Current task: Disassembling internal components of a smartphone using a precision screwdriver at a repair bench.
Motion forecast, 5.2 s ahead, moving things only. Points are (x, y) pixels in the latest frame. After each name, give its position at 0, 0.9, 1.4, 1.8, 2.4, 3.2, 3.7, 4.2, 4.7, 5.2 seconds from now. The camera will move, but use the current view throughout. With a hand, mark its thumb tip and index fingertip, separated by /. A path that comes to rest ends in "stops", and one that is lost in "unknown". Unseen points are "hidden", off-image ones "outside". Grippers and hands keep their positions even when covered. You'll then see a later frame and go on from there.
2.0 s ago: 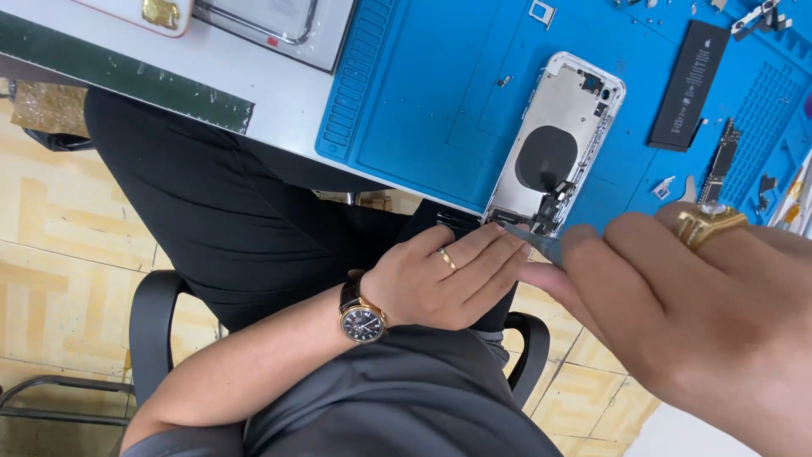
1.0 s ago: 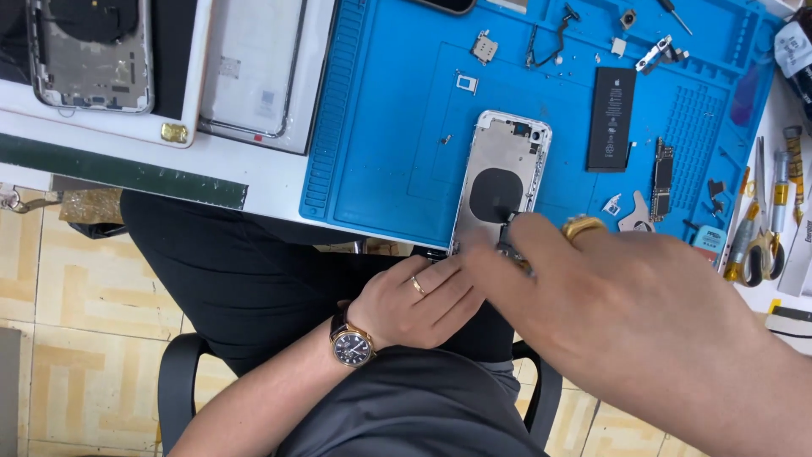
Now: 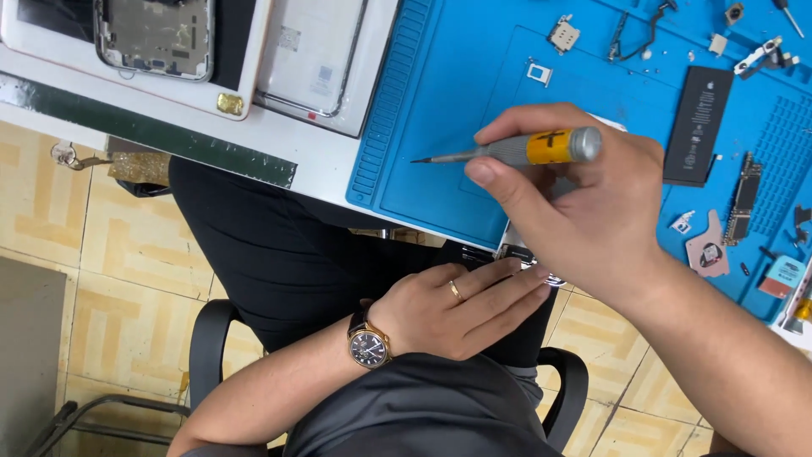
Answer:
grey precision screwdriver with yellow tape: (523, 150) (662, 368) (669, 380) (665, 372) (663, 372) (660, 338) (613, 304) (588, 309) (601, 283) (574, 290)
left hand: (517, 307)/(545, 286) (516, 381)/(511, 343) (508, 362)/(507, 345) (511, 360)/(511, 342) (512, 368)/(511, 344) (511, 311)/(513, 282) (517, 292)/(525, 279) (513, 295)/(497, 277) (499, 278)/(449, 280) (503, 256)/(503, 217)
right hand: (478, 160)/(491, 137) (677, 392)/(637, 340) (678, 401)/(652, 347) (674, 389)/(651, 341) (669, 389)/(647, 341) (644, 347)/(649, 308) (577, 306)/(601, 275) (545, 322)/(557, 279) (590, 316)/(600, 263) (571, 333)/(592, 294)

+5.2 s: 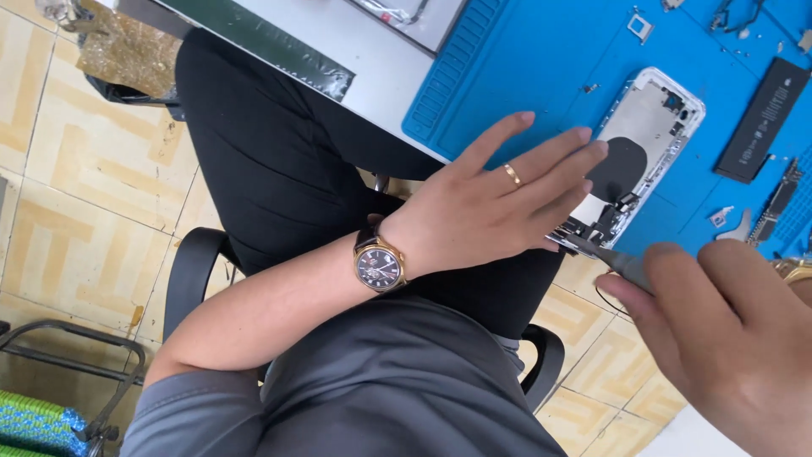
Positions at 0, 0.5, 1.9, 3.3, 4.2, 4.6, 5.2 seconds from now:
grey precision screwdriver with yellow tape: (628, 267) (632, 258) (758, 316) (622, 155) (798, 298) outside outside
left hand: (561, 222)/(580, 179) (589, 237)/(603, 181) (723, 46)/outside (406, 209)/(388, 181) (610, 305)/(626, 279) (610, 307)/(622, 281) (601, 300)/(615, 259)
right hand: (616, 309)/(650, 272) (598, 301)/(656, 289) (732, 316)/(764, 297) (591, 151)/(623, 132) outside/(775, 261) outside/(788, 275) outside

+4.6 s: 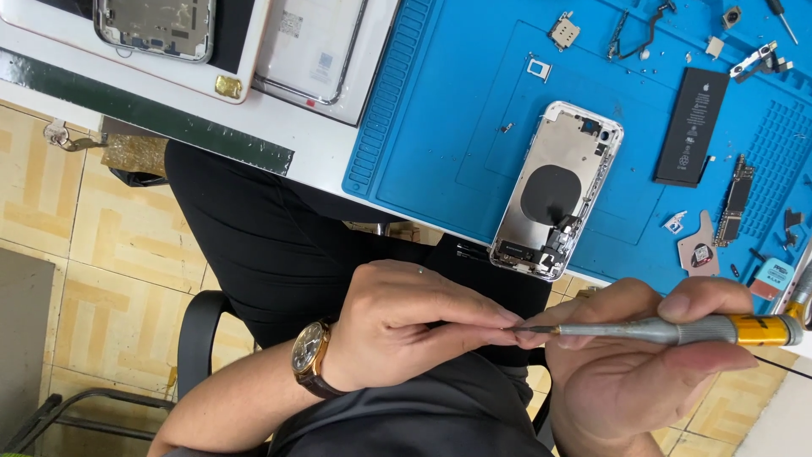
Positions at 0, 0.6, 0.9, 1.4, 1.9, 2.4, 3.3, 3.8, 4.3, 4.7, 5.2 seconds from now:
grey precision screwdriver with yellow tape: (679, 331) (693, 335) (684, 326) (636, 313) (615, 315) (583, 310) (540, 285) (738, 257) (522, 180) (638, 267) (650, 345)
left hand: (508, 340)/(509, 316) (512, 333)/(511, 294) (493, 275)/(486, 259) (493, 262)/(492, 242) (495, 261)/(496, 240) (492, 244)/(495, 235) (497, 239)/(490, 241) (496, 270)/(509, 249) (461, 310)/(492, 298) (451, 278)/(435, 244) (500, 326)/(497, 308)
right hand: (727, 349)/(665, 293) (743, 371)/(708, 292) (684, 344)/(679, 300) (621, 324)/(632, 290) (580, 318)/(596, 287) (581, 362)/(549, 298) (555, 337)/(567, 300) (775, 285)/(774, 279) (489, 192)/(518, 157) (610, 274)/(614, 237) (656, 364)/(648, 313)

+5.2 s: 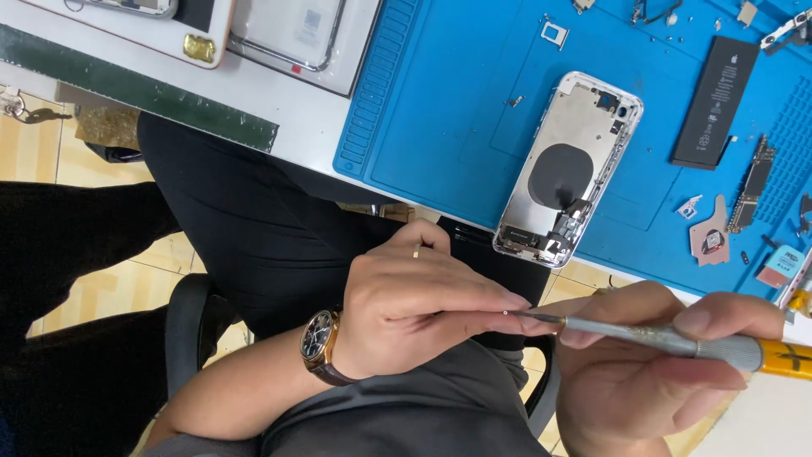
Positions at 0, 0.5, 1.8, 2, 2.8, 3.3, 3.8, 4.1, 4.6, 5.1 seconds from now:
grey precision screwdriver with yellow tape: (691, 345) (706, 375) (656, 315) (652, 315) (678, 332) (679, 337) (685, 346) (685, 350) (659, 358) (648, 333)
left hand: (518, 319)/(516, 301) (506, 321)/(518, 306) (521, 226)/(525, 223) (519, 220)/(526, 219) (530, 254)/(534, 255) (535, 264)/(530, 258) (531, 260)/(539, 237) (532, 262)/(535, 236) (525, 269)/(527, 232) (523, 269)/(527, 237)
right hand: (707, 370)/(683, 308) (712, 391)/(695, 320) (618, 309)/(651, 286) (613, 309)/(647, 284) (653, 328)/(676, 299) (646, 333)/(675, 306) (656, 340)/(680, 311) (659, 329)/(690, 309) (647, 331)/(602, 323) (648, 300)/(598, 291)

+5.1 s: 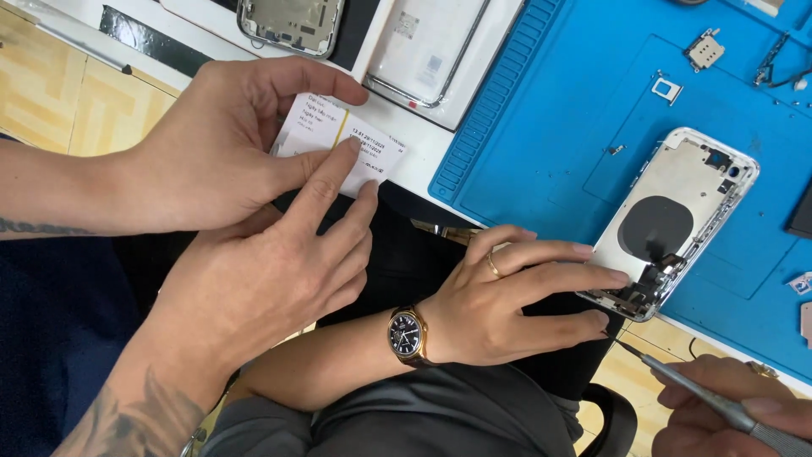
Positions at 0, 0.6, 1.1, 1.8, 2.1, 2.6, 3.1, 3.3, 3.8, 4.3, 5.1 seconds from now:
grey precision screwdriver with yellow tape: (736, 415) (771, 447) (793, 444) (791, 446) (776, 420) (744, 391) (718, 398) (669, 354) (653, 335) (664, 350) (682, 377)
left hand: (605, 317)/(615, 287) (604, 313)/(615, 288) (616, 311)/(622, 292) (621, 321)/(620, 316) (617, 316)/(605, 283) (606, 288)/(602, 266) (602, 289)/(597, 270) (598, 294)/(594, 272) (592, 303)/(595, 275) stops
right hand: (741, 378)/(678, 356) (742, 420)/(770, 395) (764, 428)/(792, 403) (756, 428)/(795, 403) (746, 409)/(772, 383) (709, 375)/(742, 357) (662, 386)/(696, 363) (670, 417)/(681, 368) (658, 394)/(693, 347) (662, 398)/(714, 380) (615, 421)/(683, 381)

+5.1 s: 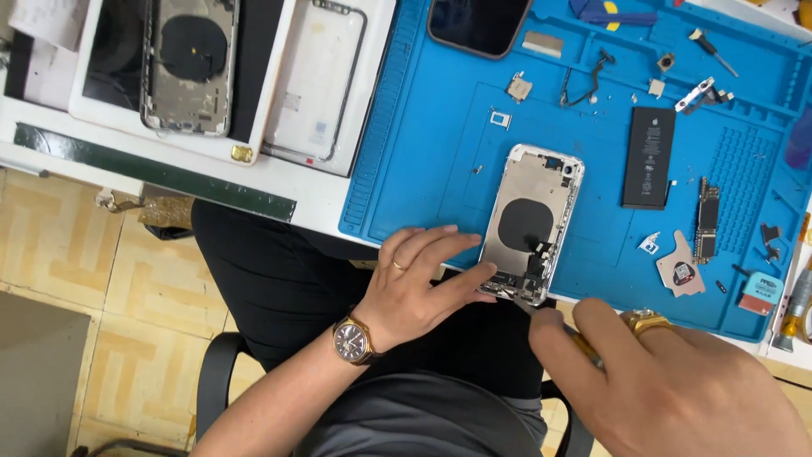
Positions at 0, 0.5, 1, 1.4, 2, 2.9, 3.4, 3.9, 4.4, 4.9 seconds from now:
grey precision screwdriver with yellow tape: (571, 335) (543, 219) (642, 281) (666, 387) (679, 393) (639, 339) (623, 331) (575, 318) (570, 309) (581, 320)
left hand: (501, 290)/(491, 264) (499, 289)/(488, 264) (480, 313)/(471, 280) (517, 383)/(509, 333) (538, 379)/(532, 364) (505, 287)/(503, 261) (503, 280)/(501, 258) (504, 278)/(498, 259) (503, 281)/(492, 262) (504, 282)/(491, 262)
right hand: (532, 388)/(572, 339) (515, 222)/(527, 203) (626, 284)/(626, 255) (684, 397)/(665, 354) (686, 404)/(640, 370) (624, 340)/(632, 316) (599, 330)/(615, 310) (586, 363)/(577, 310) (596, 353)/(594, 318) (578, 357)/(618, 331)

